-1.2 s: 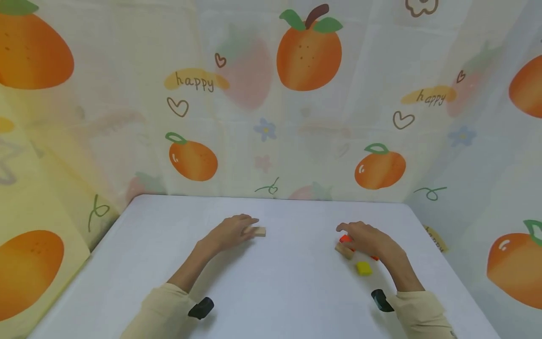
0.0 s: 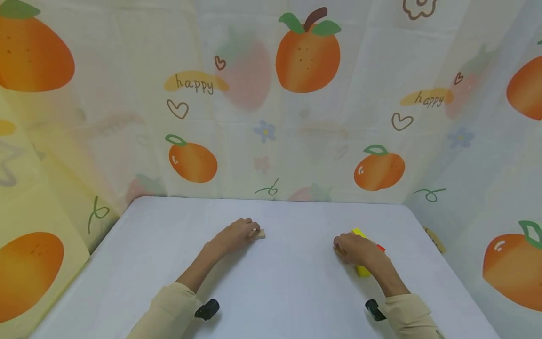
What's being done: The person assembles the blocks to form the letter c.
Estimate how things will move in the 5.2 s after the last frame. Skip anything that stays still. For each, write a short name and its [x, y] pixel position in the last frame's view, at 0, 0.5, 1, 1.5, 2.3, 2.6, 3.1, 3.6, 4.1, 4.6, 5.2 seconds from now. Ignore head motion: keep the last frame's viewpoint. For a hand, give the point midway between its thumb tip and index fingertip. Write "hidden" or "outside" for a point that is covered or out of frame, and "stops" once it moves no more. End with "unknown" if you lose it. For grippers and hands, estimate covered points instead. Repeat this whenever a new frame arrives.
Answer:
long plain wooden block: [258, 234] [259, 230] [257, 226] [256, 230] [244, 246] [241, 252] [241, 254] stops
short plain wooden block: [339, 250] [338, 246] [337, 241] [334, 242] [290, 236] [272, 236] [253, 237] [243, 242] stops
left hand: [251, 233] [251, 229] [248, 228] [247, 232] [231, 256] [233, 262] [234, 264] [236, 267] [234, 264] [236, 262] [236, 259]
right hand: [332, 254] [333, 248] [331, 244] [328, 244] [286, 236] [267, 234] [248, 236] [237, 242] stops

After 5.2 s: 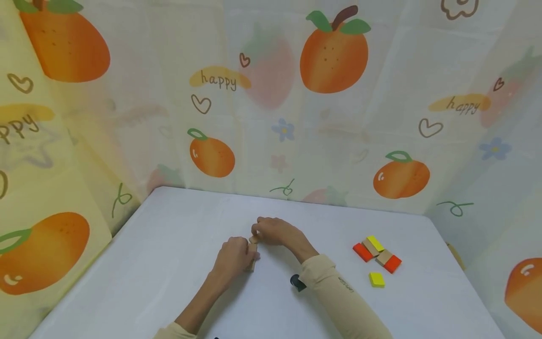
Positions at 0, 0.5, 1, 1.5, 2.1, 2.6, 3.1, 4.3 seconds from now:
left hand: [248, 256] [248, 254] [248, 254] [247, 243] [251, 250] stops
right hand: [251, 236] [253, 235] [252, 235] [264, 231] [291, 231] [299, 229] [325, 227] [353, 249]

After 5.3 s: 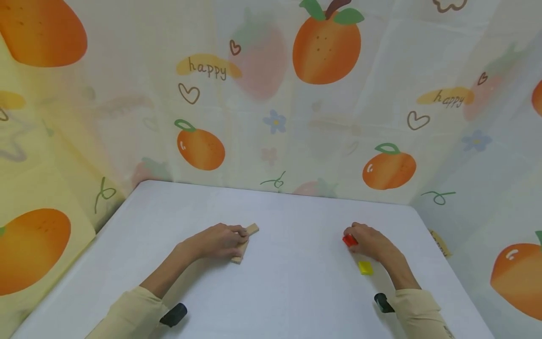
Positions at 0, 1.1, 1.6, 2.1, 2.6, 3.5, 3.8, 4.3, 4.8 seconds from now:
red rectangular block: [350, 240] [347, 237] [341, 232] [320, 239] [292, 252] [241, 275] [238, 272] stops
right hand: [341, 245] [339, 240] [332, 235] [312, 240] [284, 254] [239, 276] stops

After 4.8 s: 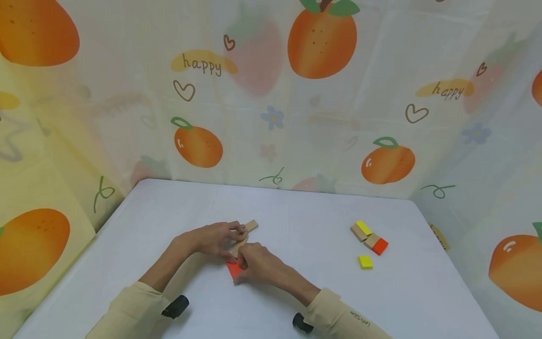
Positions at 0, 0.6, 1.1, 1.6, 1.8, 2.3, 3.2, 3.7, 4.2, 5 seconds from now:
right hand: [235, 273] [235, 275] [235, 274] [244, 264] [252, 255] [291, 229] [342, 222] [345, 238] stops

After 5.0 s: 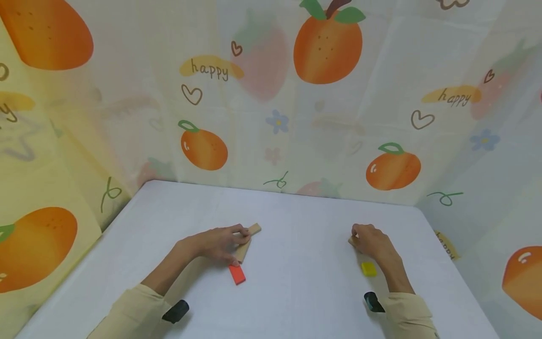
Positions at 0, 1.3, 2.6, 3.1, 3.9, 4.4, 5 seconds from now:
short plain wooden block: [353, 241] [333, 230] [292, 230] [280, 230] [266, 230] stops
right hand: [346, 239] [327, 231] [288, 226] [276, 228] [263, 227] stops

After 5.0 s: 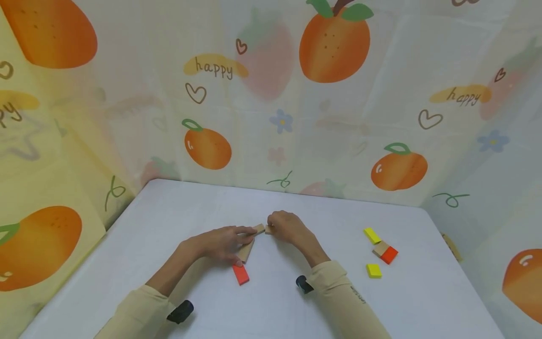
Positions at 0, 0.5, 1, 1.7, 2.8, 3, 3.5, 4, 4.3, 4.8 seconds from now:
yellow rectangular block: [372, 235] [372, 235] [372, 235] [372, 235] [372, 235] [372, 235] [368, 233] [368, 233] [366, 231] [354, 224]
right hand: [266, 227] [267, 225] [280, 226] [312, 219] [349, 220] [354, 226] [362, 233] [364, 233] [361, 230] [349, 225]

